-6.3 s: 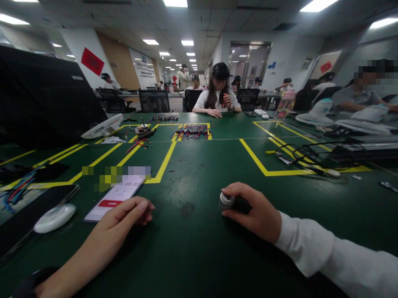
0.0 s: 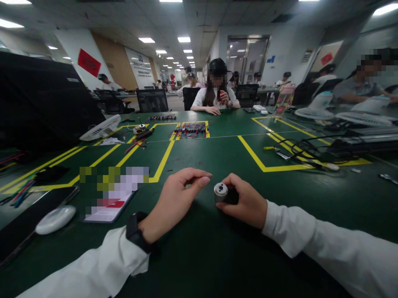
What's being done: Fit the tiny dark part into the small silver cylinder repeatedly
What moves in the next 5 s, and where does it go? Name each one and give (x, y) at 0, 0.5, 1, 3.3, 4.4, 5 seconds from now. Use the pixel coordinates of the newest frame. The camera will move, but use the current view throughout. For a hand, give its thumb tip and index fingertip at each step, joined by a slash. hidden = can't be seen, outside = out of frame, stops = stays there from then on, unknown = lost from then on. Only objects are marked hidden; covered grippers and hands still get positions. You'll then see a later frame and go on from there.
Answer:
small silver cylinder: (220, 193) (237, 184) (352, 181) (335, 179) (210, 194) (219, 197)
left hand: (209, 179)/(213, 178) (210, 199)/(217, 198) (218, 198)/(226, 196) (172, 206)/(180, 205) (213, 193)/(216, 189) (207, 202)/(213, 200)
right hand: (221, 205)/(222, 190) (234, 194)/(237, 179) (340, 186)/(359, 176) (333, 184)/(338, 167) (212, 206)/(210, 191) (221, 208)/(219, 191)

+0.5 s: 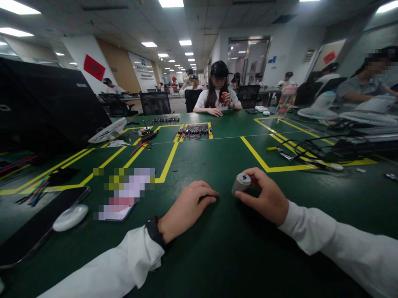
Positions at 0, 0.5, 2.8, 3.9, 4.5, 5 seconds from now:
small silver cylinder: (241, 184) (357, 182) (340, 180) (216, 194) (224, 196) (309, 174)
left hand: (215, 199)/(222, 198) (223, 198)/(230, 196) (179, 205)/(186, 204) (218, 193)/(221, 189) (213, 202)/(218, 199) (177, 203)/(183, 200)
right hand: (238, 193)/(241, 179) (344, 186)/(364, 176) (337, 184)/(342, 167) (218, 205)/(215, 191) (226, 207)/(224, 191) (299, 179)/(305, 167)

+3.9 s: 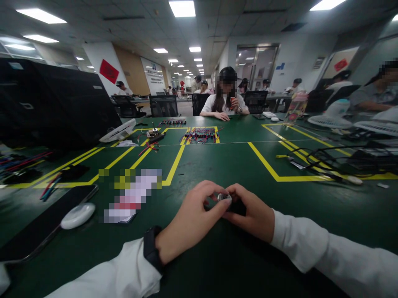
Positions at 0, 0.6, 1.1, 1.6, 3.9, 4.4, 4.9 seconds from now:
small silver cylinder: (224, 201) (233, 204) (325, 186) hidden hidden (278, 186) (232, 207)
left hand: (228, 201)/(231, 197) (221, 210)/(226, 207) (184, 208)/(190, 206) (175, 209)/(180, 211) (175, 214)/(180, 215) (183, 212)/(188, 214) (191, 208)/(196, 203)
right hand: (226, 214)/(223, 198) (235, 216)/(233, 198) (313, 191)/(320, 178) unknown

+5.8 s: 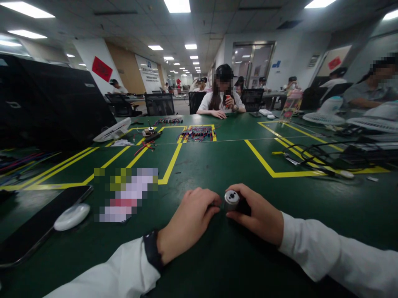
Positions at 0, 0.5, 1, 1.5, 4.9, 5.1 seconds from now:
small silver cylinder: (231, 201) (244, 200) (288, 196) (350, 190) (315, 177) (247, 201)
left hand: (217, 209)/(220, 208) (207, 208)/(213, 200) (180, 213)/(177, 219) (172, 204)/(179, 202) (175, 208)/(184, 208) (174, 208)/(184, 208)
right hand: (231, 215)/(227, 195) (245, 208)/(242, 189) unknown

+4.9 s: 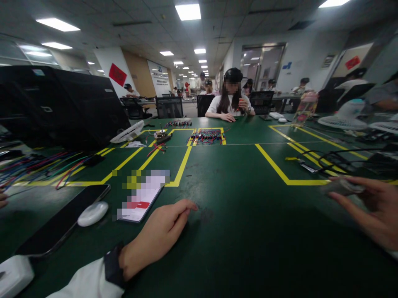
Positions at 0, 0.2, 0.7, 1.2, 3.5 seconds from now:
small silver cylinder: (339, 188) (268, 211) (236, 209) (238, 208) hidden
left hand: (188, 211)/(197, 212) (188, 211)/(197, 212) (187, 212)/(197, 213) (242, 205)/(247, 197) (187, 206)/(193, 213)
right hand: (334, 194)/(340, 179) (274, 222)/(269, 200) (243, 221)/(238, 200) (242, 224)/(242, 183) (258, 212)/(246, 196)

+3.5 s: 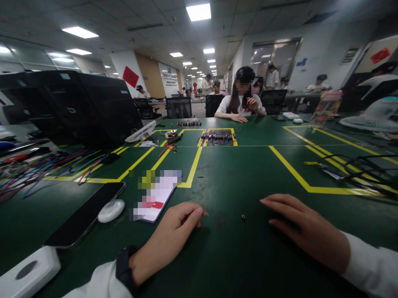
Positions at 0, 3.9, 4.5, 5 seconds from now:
small silver cylinder: hidden (328, 198) (262, 211) (262, 210)
left hand: (203, 210)/(208, 217) (205, 213)/(209, 220) (223, 230)/(232, 223) (268, 206)/(271, 202)
right hand: (278, 221)/(265, 202) (314, 209)/(324, 191) (263, 223)/(264, 196) (262, 225)/(257, 201)

